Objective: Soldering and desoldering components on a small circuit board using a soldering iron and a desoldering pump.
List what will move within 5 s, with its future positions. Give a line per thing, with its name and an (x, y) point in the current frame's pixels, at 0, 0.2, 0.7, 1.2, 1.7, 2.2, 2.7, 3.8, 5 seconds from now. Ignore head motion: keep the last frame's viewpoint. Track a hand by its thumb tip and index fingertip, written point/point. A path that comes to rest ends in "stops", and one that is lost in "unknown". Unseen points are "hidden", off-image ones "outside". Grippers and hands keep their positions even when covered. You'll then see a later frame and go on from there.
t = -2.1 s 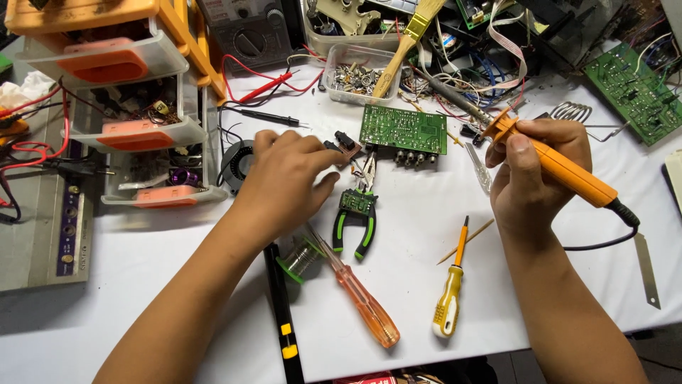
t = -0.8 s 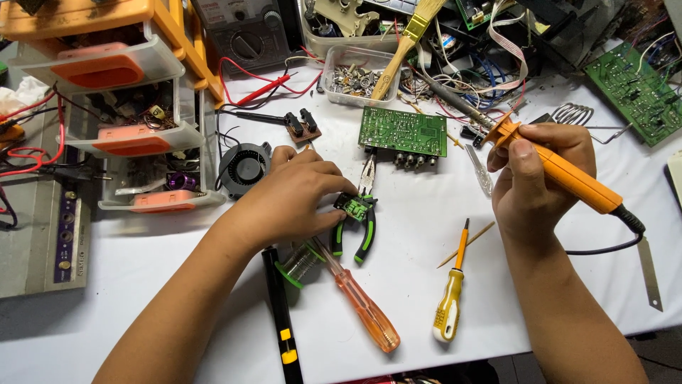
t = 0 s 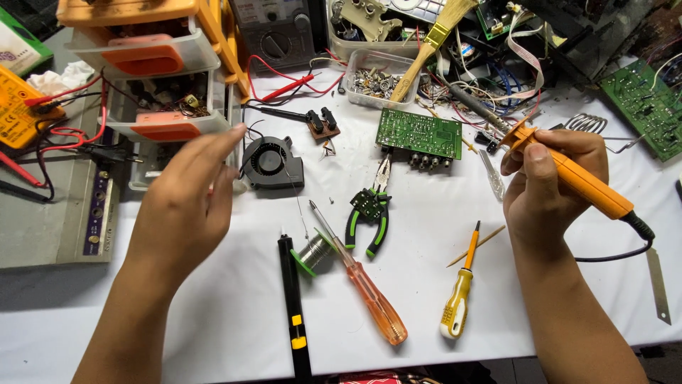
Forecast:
orange soldering iron: (541, 156) (539, 157) (536, 157) (538, 157) (562, 146) (558, 146) (553, 152) (556, 154) outside
black and yellow desoldering pump: (294, 309) (294, 309) (301, 306) (257, 108) outside outside (320, 7) (351, 204) (291, 146)
small green circuit board: (368, 204) (368, 204) (368, 204) (368, 204) (368, 204) (368, 204) (368, 204) (371, 210) (331, 146)
left hand: (235, 177)/(246, 137) (251, 270)/(274, 259) (286, 319)/(309, 309) (296, 110)/(292, 97) outside outside outside/(334, 2) (353, 217)/(367, 192) (331, 163)/(326, 140)
right hand: (538, 146)/(547, 143) (533, 147)/(540, 143) (530, 147)/(536, 144) (526, 146)/(533, 142) (539, 143)/(544, 139) (538, 144)/(543, 142) (536, 147)/(542, 144) (545, 146)/(553, 143) outside

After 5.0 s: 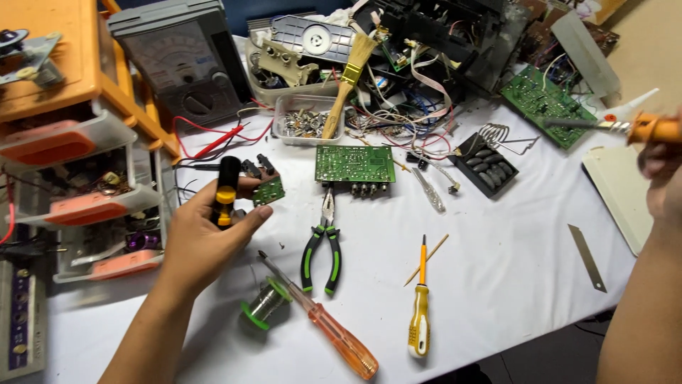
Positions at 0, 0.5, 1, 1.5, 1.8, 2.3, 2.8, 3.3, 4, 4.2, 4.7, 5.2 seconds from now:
orange soldering iron: (655, 130) (602, 139) (581, 158) (569, 158) stops
black and yellow desoldering pump: (225, 201) (220, 194) (225, 197) (206, 203) (190, 214) (176, 212) (236, 223) (279, 226) (287, 226) (287, 226) (265, 216) (146, 201)
small green circuit board: (267, 191) (263, 187) (267, 190) (252, 188) (238, 189) (226, 189) (269, 215) (301, 229) (303, 231) (304, 232) (301, 224) (305, 215)
green and black pliers: (324, 237) (324, 237) (324, 237) (324, 237) (321, 231) (335, 229) (344, 231) (343, 231) (343, 230) (342, 231) (339, 231) (334, 236)
left hand: (268, 210)/(259, 188) (264, 207)/(251, 185) (265, 207)/(256, 188) (252, 208)/(239, 187) (238, 216)/(222, 192) (226, 213)/(211, 190) (260, 232)/(253, 202) (287, 246)/(289, 219) (289, 249)/(287, 224) (287, 249)/(287, 223) (275, 237)/(272, 200) (172, 193)/(170, 184)
right hand: (678, 121)/(664, 124) (594, 118)/(596, 134) (566, 148)/(574, 142) (412, 266)/(413, 257) (305, 278)/(306, 252) (327, 281)/(333, 257) (371, 254)/(367, 241) (366, 253)/(359, 239) (362, 255)/(359, 241) (363, 256)/(359, 242) (359, 261)/(358, 246) (344, 288)/(344, 220)

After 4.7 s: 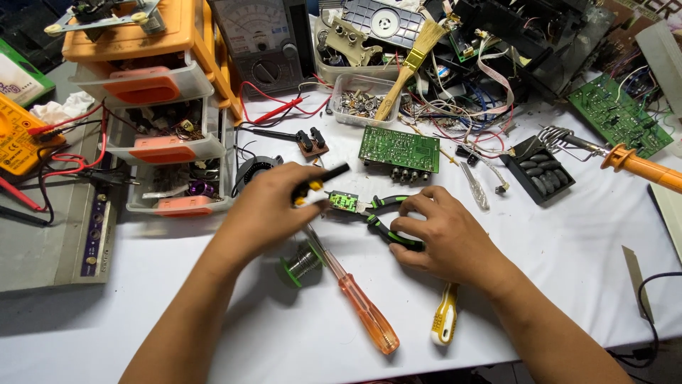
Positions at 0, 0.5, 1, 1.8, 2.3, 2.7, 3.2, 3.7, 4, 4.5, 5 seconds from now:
orange soldering iron: (636, 165) (636, 165) (636, 165) (636, 165) (664, 166) outside (570, 68) (466, 139) (472, 127) (573, 120) outside
black and yellow desoldering pump: (315, 183) (219, 149) (282, 143) (241, 135) (244, 135) (238, 137) (260, 116) (267, 131) (307, 171) (388, 160) (421, 175)
small green circuit board: (343, 201) (350, 192) (354, 188) (354, 182) stops
green circuit board with a row of jacks: (400, 150) (400, 150) (400, 150) (400, 150) (400, 150) (400, 150) (400, 150) (400, 150) (400, 150) (401, 150) (413, 158)
left hand: (322, 205)/(323, 171) (242, 145)/(240, 137) (298, 156)/(288, 125) (241, 142)/(242, 119) (245, 147)/(242, 105) (235, 145)/(249, 129) (263, 128)/(271, 95) (267, 145)/(280, 119) (342, 176)/(343, 162) (360, 167)/(362, 159) (380, 158)/(386, 168)
right hand: (394, 245)/(396, 230) (376, 267)/(387, 202) (364, 268)/(387, 208) (639, 210)/(639, 212) outside/(670, 161) outside (566, 73)/(561, 61) (466, 140)/(454, 136) (444, 139)/(449, 129) (532, 128)/(542, 125) (625, 138)/(638, 140)

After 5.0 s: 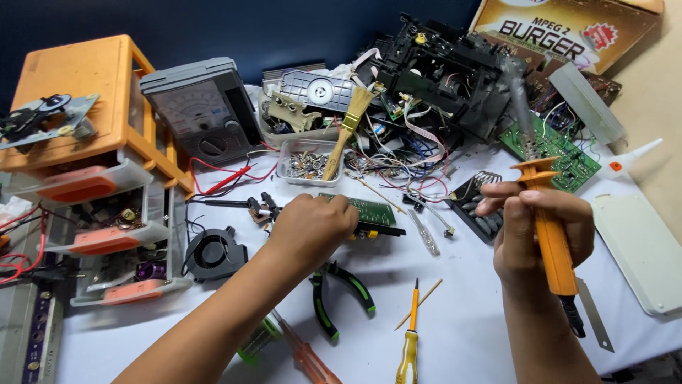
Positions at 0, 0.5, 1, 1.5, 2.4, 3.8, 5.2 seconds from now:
orange soldering iron: (541, 203) (587, 198) (570, 197) (548, 201) (451, 205) (370, 196) (355, 199)
black and yellow desoldering pump: (369, 229) (416, 224) (415, 210) (370, 302) (346, 278) (204, 180) (215, 172)
green and black pliers: (325, 272) (325, 272) (325, 272) (322, 309) (326, 245) (315, 234) (315, 234)
green circuit board with a row of jacks: (360, 212) (419, 195) (424, 182) stops
left hand: (327, 217)/(333, 227) (390, 191)/(386, 207) (393, 177)/(389, 187) (340, 313)/(370, 265) (307, 298)/(352, 253) (206, 192)/(220, 167) (222, 182)/(233, 168)
right hand: (520, 199)/(532, 199) (558, 198)/(575, 200) (546, 198)/(562, 198) (537, 200)/(552, 200) (462, 206)/(483, 193) (370, 190)/(369, 186) (359, 198)/(360, 195)

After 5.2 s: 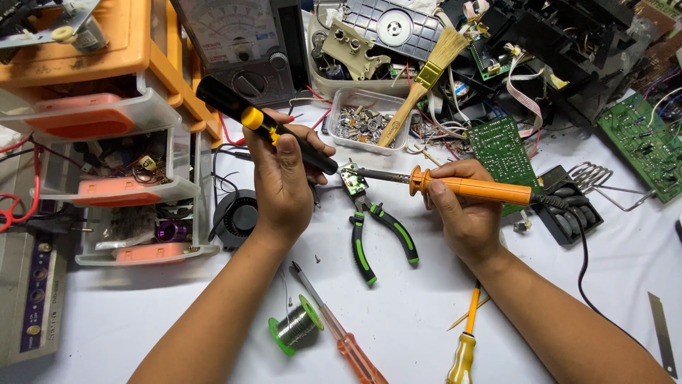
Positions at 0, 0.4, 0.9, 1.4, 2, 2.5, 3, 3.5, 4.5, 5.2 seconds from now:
left hand: (279, 142)/(288, 122) (279, 141)/(289, 121) (280, 140)/(289, 122) (281, 140)/(290, 123) (280, 142)/(290, 123) (278, 142)/(272, 108) (272, 145)/(274, 112) (269, 144)/(270, 111) (274, 142)/(277, 113) (275, 145)/(278, 114)

